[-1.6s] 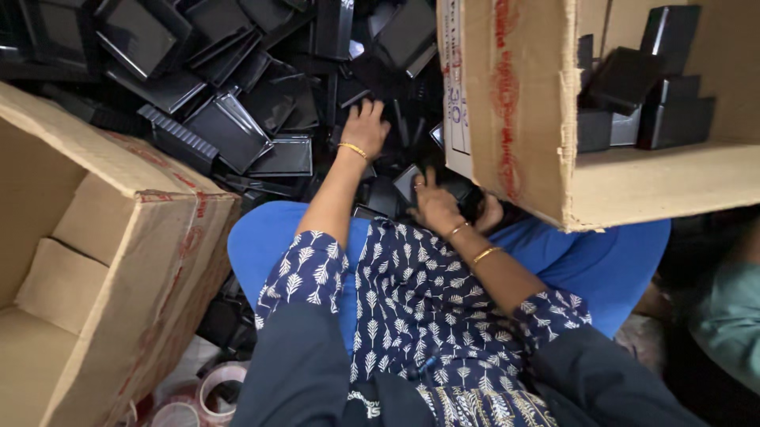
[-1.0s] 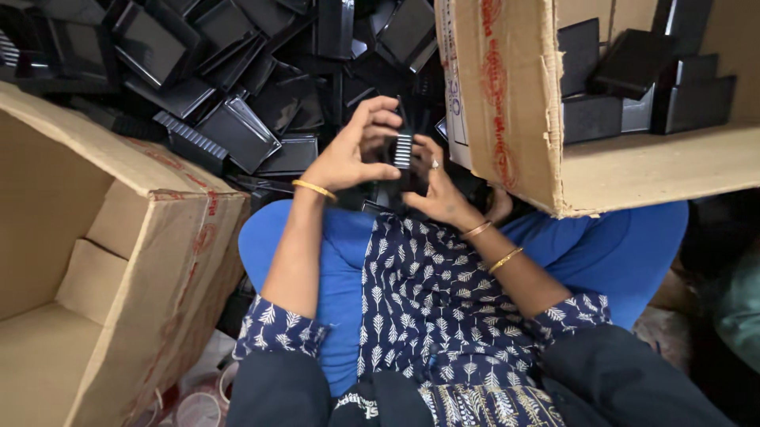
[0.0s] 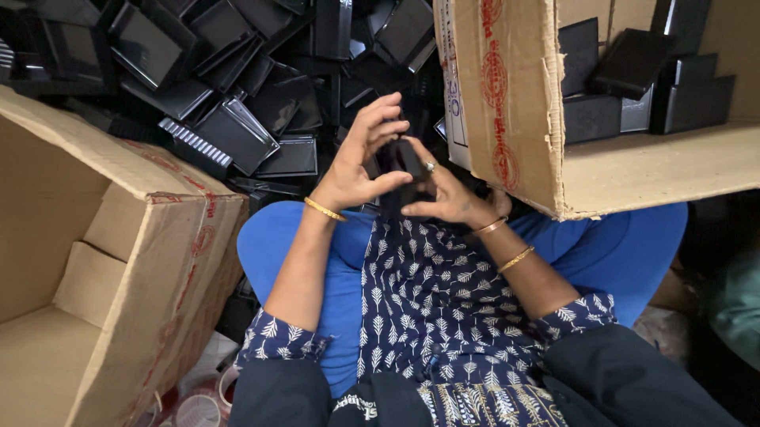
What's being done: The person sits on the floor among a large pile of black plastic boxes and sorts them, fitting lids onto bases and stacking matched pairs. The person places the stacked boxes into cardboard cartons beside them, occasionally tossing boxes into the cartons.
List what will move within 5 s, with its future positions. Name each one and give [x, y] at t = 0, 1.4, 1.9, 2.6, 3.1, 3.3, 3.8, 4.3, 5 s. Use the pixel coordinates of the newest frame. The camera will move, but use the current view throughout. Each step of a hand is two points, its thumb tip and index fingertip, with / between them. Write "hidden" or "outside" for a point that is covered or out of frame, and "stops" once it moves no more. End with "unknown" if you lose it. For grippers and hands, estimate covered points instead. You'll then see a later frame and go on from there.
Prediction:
black plastic box with ribbed edge: [405, 172] [383, 165] [500, 116] outside stops
black plastic box with ribbed edge: hidden hidden hidden hidden [408, 165] [405, 174] [410, 163] [414, 164] [415, 196]
left hand: [406, 179]/[396, 108] [347, 186]/[359, 129] [354, 101]/[342, 78] [377, 84]/[373, 77] [382, 78]/[361, 50] [362, 74]/[332, 33] [365, 79]/[354, 86] [382, 130]/[374, 111] [396, 148]/[394, 130]
right hand: [406, 212]/[407, 137] [412, 189]/[422, 162] [729, 188]/[700, 49] [410, 171]/[434, 131] [407, 185]/[421, 142] [404, 190]/[414, 152] [414, 174]/[422, 138] [423, 167]/[434, 137] [409, 206]/[414, 170]

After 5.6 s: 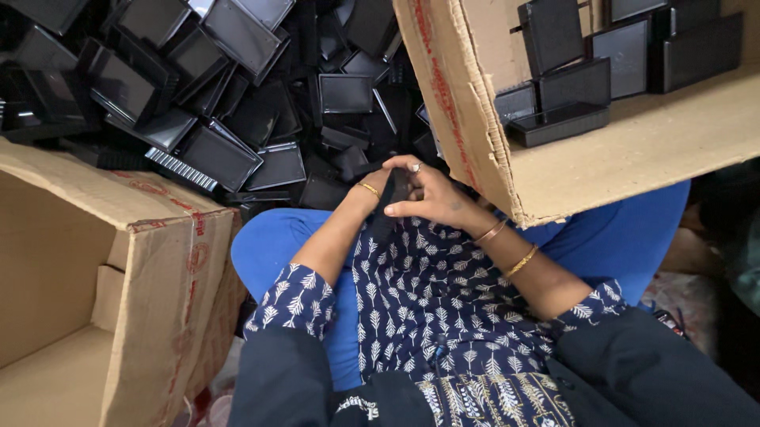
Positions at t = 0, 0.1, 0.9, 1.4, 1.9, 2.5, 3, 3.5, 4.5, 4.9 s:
black plastic box with ribbed edge: [389, 202] [390, 200] [388, 159] [383, 154] [385, 154] [380, 142] [381, 157] [312, 50] [533, 15] [533, 15]
left hand: [414, 194]/[412, 190] [413, 187]/[410, 181] [372, 185]/[383, 145] [367, 186]/[377, 145] [379, 190]/[387, 144] [375, 170]/[372, 137] [374, 178]/[371, 153] [336, 94]/[296, 60] [412, 113]/[400, 110] [420, 120]/[403, 109]
right hand: [391, 212]/[386, 168] [391, 207]/[387, 163] [400, 181]/[412, 126] [398, 183]/[414, 120] [403, 173]/[418, 120] [403, 163]/[412, 120] [405, 172]/[418, 152] [391, 197]/[396, 160] [404, 205]/[406, 176] [401, 206]/[405, 176]

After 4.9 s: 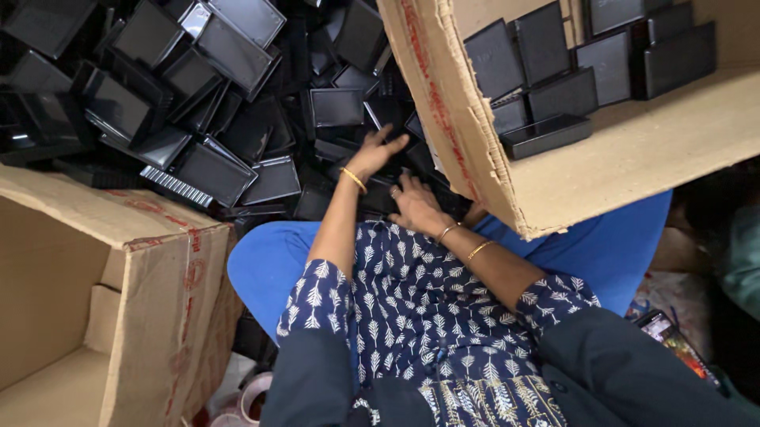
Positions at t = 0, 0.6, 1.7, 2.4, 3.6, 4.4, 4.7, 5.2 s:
black plastic box: hidden [384, 187] [382, 166] [382, 163] [380, 147] [528, 76] [610, 37] [610, 37]
left hand: [408, 135]/[391, 124] [370, 145]/[374, 137] [387, 174]/[371, 147] [387, 188]/[383, 156] [363, 161]/[353, 139] [413, 14]/outside [319, 71]/[318, 62] [351, 144]/[349, 143]
right hand: [393, 219]/[395, 189] [387, 197]/[396, 166] [389, 194]/[399, 145] [401, 183]/[402, 133] [409, 159]/[408, 135] [396, 216]/[385, 183] [399, 212]/[371, 192] [388, 207]/[360, 202]

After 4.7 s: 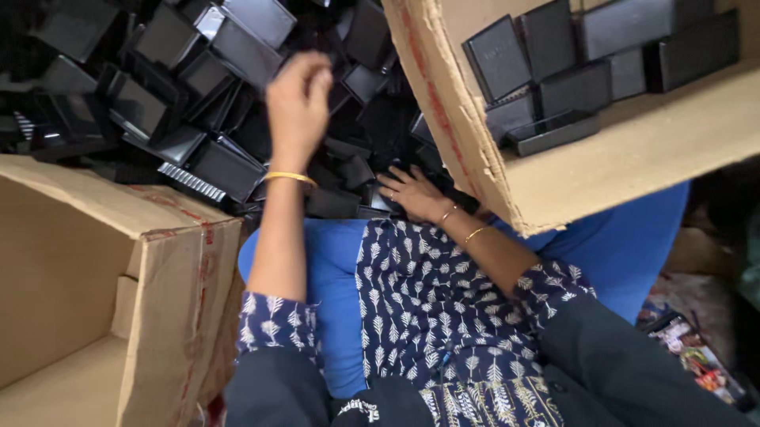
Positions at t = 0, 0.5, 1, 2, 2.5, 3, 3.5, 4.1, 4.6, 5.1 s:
black plastic box with ribbed edge: hidden hidden [348, 126] [331, 126] [374, 141] [374, 139] [373, 145] [373, 126] [370, 134] [556, 63]
left hand: [326, 68]/[325, 60] [362, 142]/[360, 140] [357, 132]/[335, 130] [335, 141]/[320, 122] [376, 163]/[366, 130] [379, 164]/[368, 133] [379, 154]/[371, 133] [355, 151]/[337, 113] [350, 155]/[341, 132] [271, 121]/[279, 119]
right hand: [409, 209]/[381, 190] [398, 204]/[370, 199] [386, 208]/[373, 205] [394, 206]/[387, 175] [381, 172]/[382, 111] [380, 169]/[383, 108] [373, 174]/[374, 117] [385, 142]/[395, 107] [389, 144]/[391, 122] [491, 149]/[572, 94]

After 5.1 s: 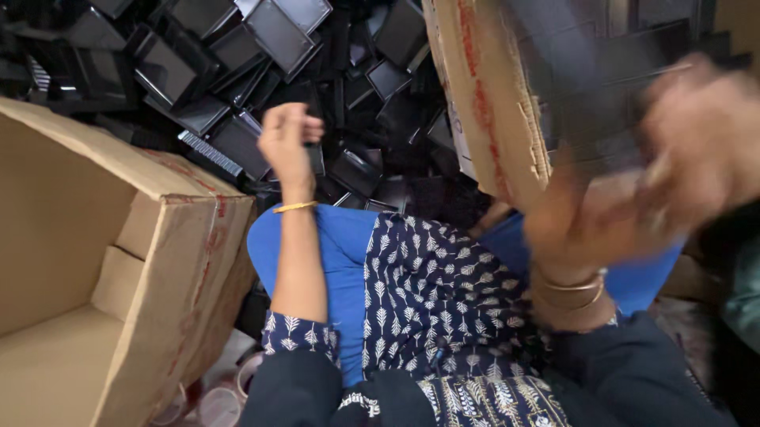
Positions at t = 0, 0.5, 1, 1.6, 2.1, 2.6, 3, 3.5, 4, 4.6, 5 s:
black plastic box with ribbed edge: [582, 83] [584, 55] hidden hidden hidden hidden hidden hidden hidden hidden hidden
black plastic box lid: hidden hidden hidden [336, 94] [322, 73] [327, 81] [363, 94] [374, 119] [383, 116] [372, 120] [373, 119]
black plastic box with ribbed edge: hidden hidden hidden hidden hidden [379, 133] [386, 114] [384, 130] [389, 123] [379, 132] [380, 132]
left hand: [295, 105]/[302, 104] [392, 165]/[390, 150] [377, 155]/[373, 154] [330, 114]/[300, 83] [313, 102]/[293, 73] [312, 105]/[293, 75] [366, 123]/[354, 79] [363, 157]/[371, 110] [373, 158]/[381, 113] [355, 157]/[368, 114] [358, 151]/[369, 111]
right hand: [540, 148]/[645, 98] [384, 161]/[379, 133] [396, 157]/[404, 130] [384, 148]/[377, 113] [362, 138]/[361, 117] [380, 110]/[396, 117] [380, 144]/[394, 93] [403, 130]/[403, 90] [401, 137]/[409, 86] [398, 140]/[400, 88] [404, 131]/[403, 88]

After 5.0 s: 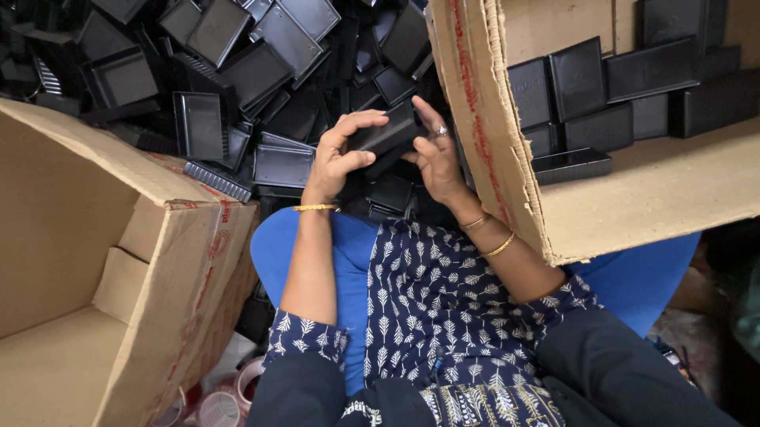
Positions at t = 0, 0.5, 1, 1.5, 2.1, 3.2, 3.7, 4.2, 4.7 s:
black plastic box lid: [386, 129] [392, 129] [400, 126] [414, 119] [389, 129] hidden hidden hidden hidden
black plastic box with ribbed edge: [391, 141] [396, 140] [402, 132] [414, 121] [388, 132] [600, 147] stops
black plastic box lid: hidden hidden hidden hidden hidden hidden hidden [384, 128] [406, 127]
left hand: [371, 162]/[382, 122] [380, 160]/[387, 122] [395, 166]/[397, 121] [394, 147]/[389, 112] [367, 136]/[360, 115] [354, 124]/[344, 99] [360, 132]/[355, 110] [375, 111]/[373, 103] [378, 138]/[383, 112]
right hand: [416, 142]/[416, 99] [423, 142]/[418, 101] [423, 136]/[422, 99] [447, 114]/[423, 106] [407, 138]/[412, 119] [400, 199]/[399, 182] [395, 201]/[399, 182] [394, 199]/[397, 176] [389, 184]/[396, 141]

